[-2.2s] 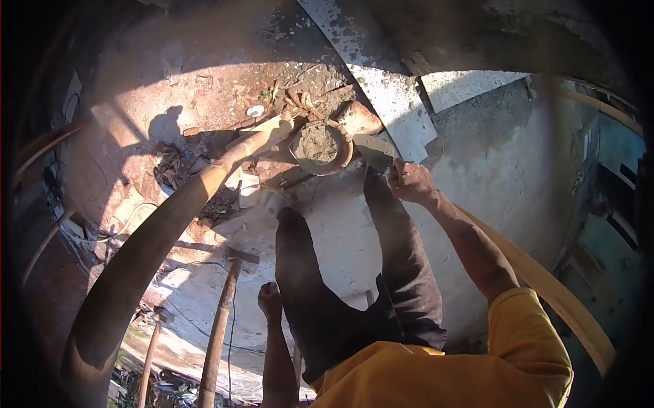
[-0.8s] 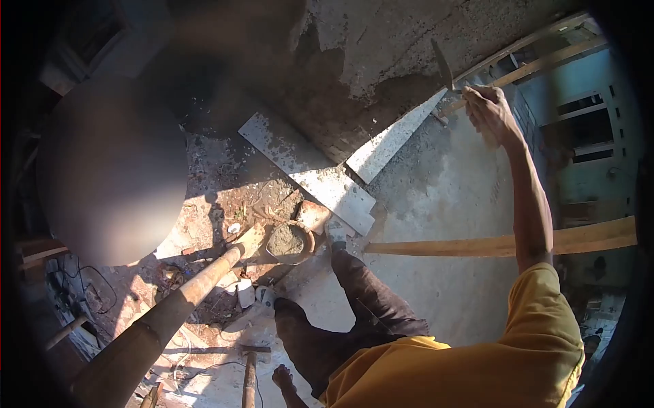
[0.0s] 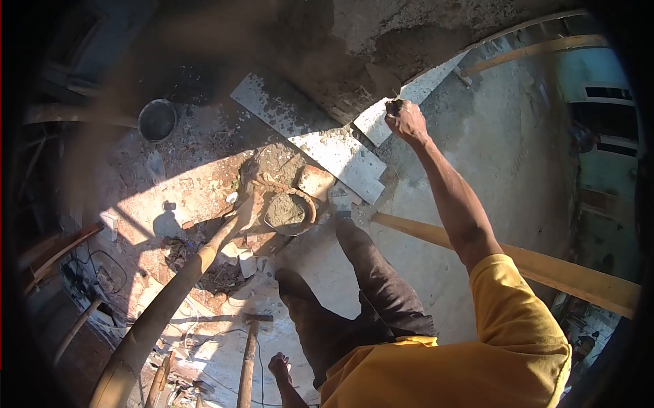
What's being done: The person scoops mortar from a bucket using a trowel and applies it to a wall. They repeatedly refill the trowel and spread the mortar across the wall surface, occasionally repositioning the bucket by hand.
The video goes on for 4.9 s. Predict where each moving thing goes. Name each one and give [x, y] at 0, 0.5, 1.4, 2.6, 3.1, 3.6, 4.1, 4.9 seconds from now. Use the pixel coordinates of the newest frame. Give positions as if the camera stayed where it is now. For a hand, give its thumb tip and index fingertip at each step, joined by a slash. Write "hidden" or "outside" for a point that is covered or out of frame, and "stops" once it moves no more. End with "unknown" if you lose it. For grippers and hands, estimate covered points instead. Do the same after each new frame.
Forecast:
metal trowel with wooden handle: [386, 84] [415, 71] [459, 94] [382, 98] [390, 110] [287, 216] [285, 216] [300, 205]
left hand: [280, 353]/[281, 351] [270, 336]/[273, 334] [289, 353]/[291, 352] [284, 335]/[286, 335] [280, 321]/[282, 320] [282, 242]/[282, 243] [300, 269]/[302, 269] [285, 226]/[285, 226]
right hand: [391, 113]/[400, 117] [424, 103]/[430, 110] [456, 126]/[459, 134] [389, 119]/[395, 118] [396, 129]/[403, 130] [299, 214]/[300, 210] [303, 230]/[299, 227] [322, 225]/[327, 217]

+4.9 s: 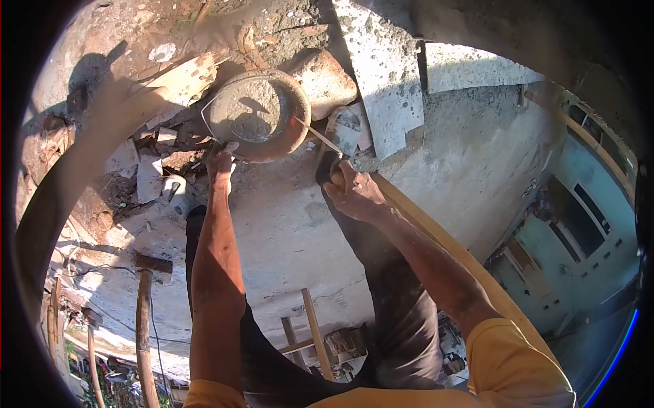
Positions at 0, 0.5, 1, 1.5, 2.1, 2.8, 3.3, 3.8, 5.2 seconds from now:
metal trowel with wooden handle: [296, 118] [351, 138] [265, 395] hidden hidden hidden hidden [475, 373] [386, 378]
mortar bucket with wire handle: [257, 114] [288, 128] [243, 363] outside outside hidden outside outside outside
left hand: [237, 142]/[235, 141] [269, 160]/[256, 160] [210, 385]/[200, 373] outside outside unknown
right hand: [330, 186]/[340, 171] [384, 187]/[389, 176] outside/[309, 375] unknown

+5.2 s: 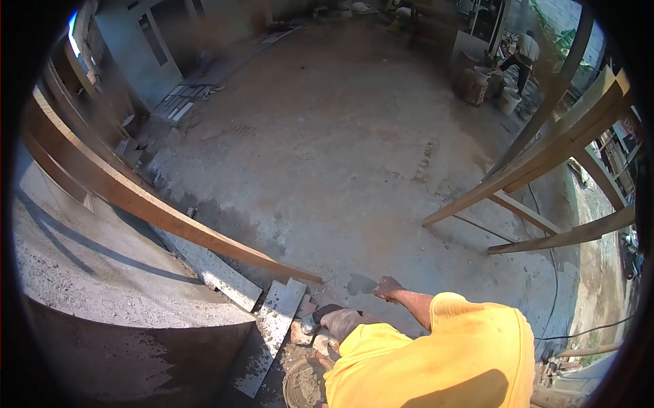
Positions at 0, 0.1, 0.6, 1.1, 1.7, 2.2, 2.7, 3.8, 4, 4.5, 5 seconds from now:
metal trowel with wooden handle: [363, 286] [388, 289] [421, 312] [393, 289] [391, 297] [279, 360] [286, 389] outside outside outside [285, 388]
mortar bucket with wire handle: [307, 386] [304, 379] [304, 372] [306, 375] [306, 386] [304, 401] [290, 404] outside [334, 406] [317, 393] [270, 406]
left hand: [302, 385]/[310, 387] [297, 377]/[303, 379] [295, 368]/[299, 370] [299, 370]/[301, 371] [319, 396]/[320, 396] outside outside outside [353, 406]/[353, 404] [333, 393]/[336, 390] [293, 407]/[295, 407]
right hand: [377, 292]/[384, 291] [395, 296]/[401, 295] [423, 319]/[429, 318] [401, 298]/[408, 295] [393, 299]/[404, 297] [302, 347]/[294, 343] [289, 378]/[283, 377] outside outside outside/[161, 404] [283, 382]/[279, 381]

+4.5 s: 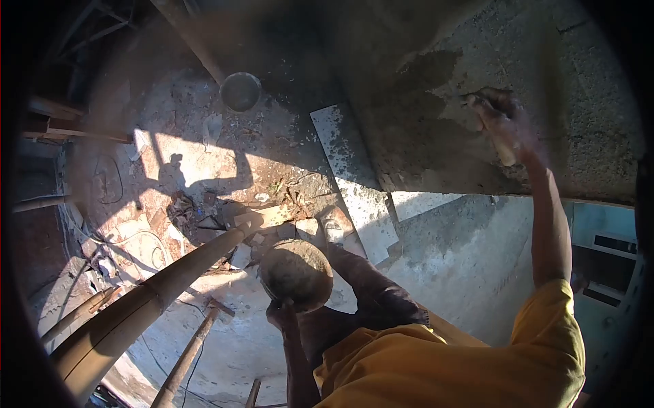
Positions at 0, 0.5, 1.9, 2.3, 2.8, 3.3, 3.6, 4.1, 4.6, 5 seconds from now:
metal trowel with wooden handle: [466, 102] [333, 269] [321, 272] [321, 288] [309, 281] [560, 158] [402, 244] [327, 293] [310, 291] [286, 285]
mortar bucket with wire handle: [295, 275] [326, 240] [308, 278] [317, 280] [297, 278] [269, 306] [288, 293] [319, 294] [296, 281] [273, 296]
left hand: [288, 302]/[286, 301] [309, 275]/[306, 274] [291, 301]/[284, 296] [290, 308]/[278, 297] [274, 308]/[274, 303] [260, 328]/[260, 324] [273, 316]/[271, 313] [288, 317]/[283, 307] [273, 305]/[271, 301] [259, 322]/[261, 319]
right hand: [471, 107]/[472, 115] [345, 281]/[346, 271] [340, 278]/[342, 274] [330, 306]/[333, 296] [338, 318]/[344, 299] [553, 196]/[545, 206] [429, 282]/[433, 272] [336, 308]/[341, 301] [331, 320]/[338, 311] [334, 311]/[334, 292]

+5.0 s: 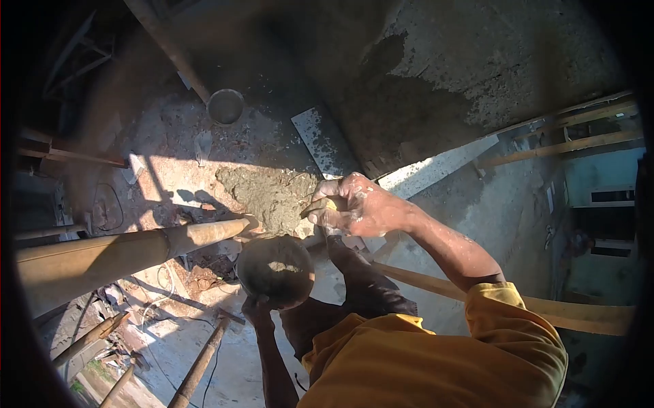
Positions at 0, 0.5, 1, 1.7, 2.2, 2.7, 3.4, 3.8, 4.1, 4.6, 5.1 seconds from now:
metal trowel with wooden handle: [278, 202] [442, 107] [351, 238] [334, 277] [338, 231] [326, 173] [337, 239] [344, 231] [313, 242] [339, 170] [371, 115]
mortar bucket with wire handle: [275, 271] [293, 265] [329, 244] [339, 262] [313, 236] [270, 272] [340, 229] [331, 229] [319, 231] [288, 228] [274, 277]
left hand: [265, 298]/[266, 296] [280, 289]/[278, 287] [311, 255]/[305, 249] [316, 274]/[305, 274] [290, 259]/[287, 259] [262, 296]/[261, 295] [317, 252]/[311, 250] [311, 245]/[299, 239] [288, 251]/[283, 248] [269, 255]/[270, 252] [268, 302]/[267, 302]
right hand: [321, 218]/[320, 208] [455, 132]/[454, 141] [353, 266]/[357, 261] [329, 295]/[329, 284] [357, 267]/[363, 255] [356, 178]/[354, 186] [346, 261]/[348, 256] [358, 254]/[363, 244] [322, 269]/[325, 261] [351, 206]/[360, 197] [379, 134]/[377, 137]

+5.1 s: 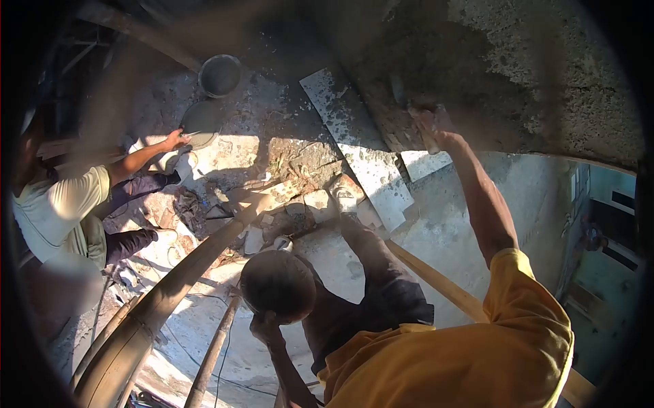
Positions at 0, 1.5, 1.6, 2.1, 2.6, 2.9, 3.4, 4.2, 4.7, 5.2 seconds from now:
metal trowel with wooden handle: [401, 96] [305, 295] [311, 282] [467, 361] [473, 256] [336, 259] [309, 254] [265, 242] [317, 244] [320, 287]
mortar bucket with wire handle: [278, 287] [322, 275] [314, 278] [265, 263] [318, 246] [338, 283] [245, 269] [267, 287] [298, 308] [286, 318]
left hand: [271, 315]/[271, 313] [265, 287]/[236, 275] [258, 287]/[245, 281] [235, 271]/[228, 262] [272, 254]/[265, 248] [290, 277]/[280, 260] [210, 256]/[197, 223] [209, 272]/[202, 229] [248, 295]/[239, 260] [256, 317]/[242, 297]
right hand: [410, 124]/[407, 128] [323, 326]/[326, 316] [335, 318]/[339, 298] [513, 377]/[503, 369] [499, 307]/[497, 283] [352, 298]/[356, 287] [362, 291]/[357, 271] [321, 289]/[322, 282] [335, 290]/[342, 280] [328, 321]/[341, 306]

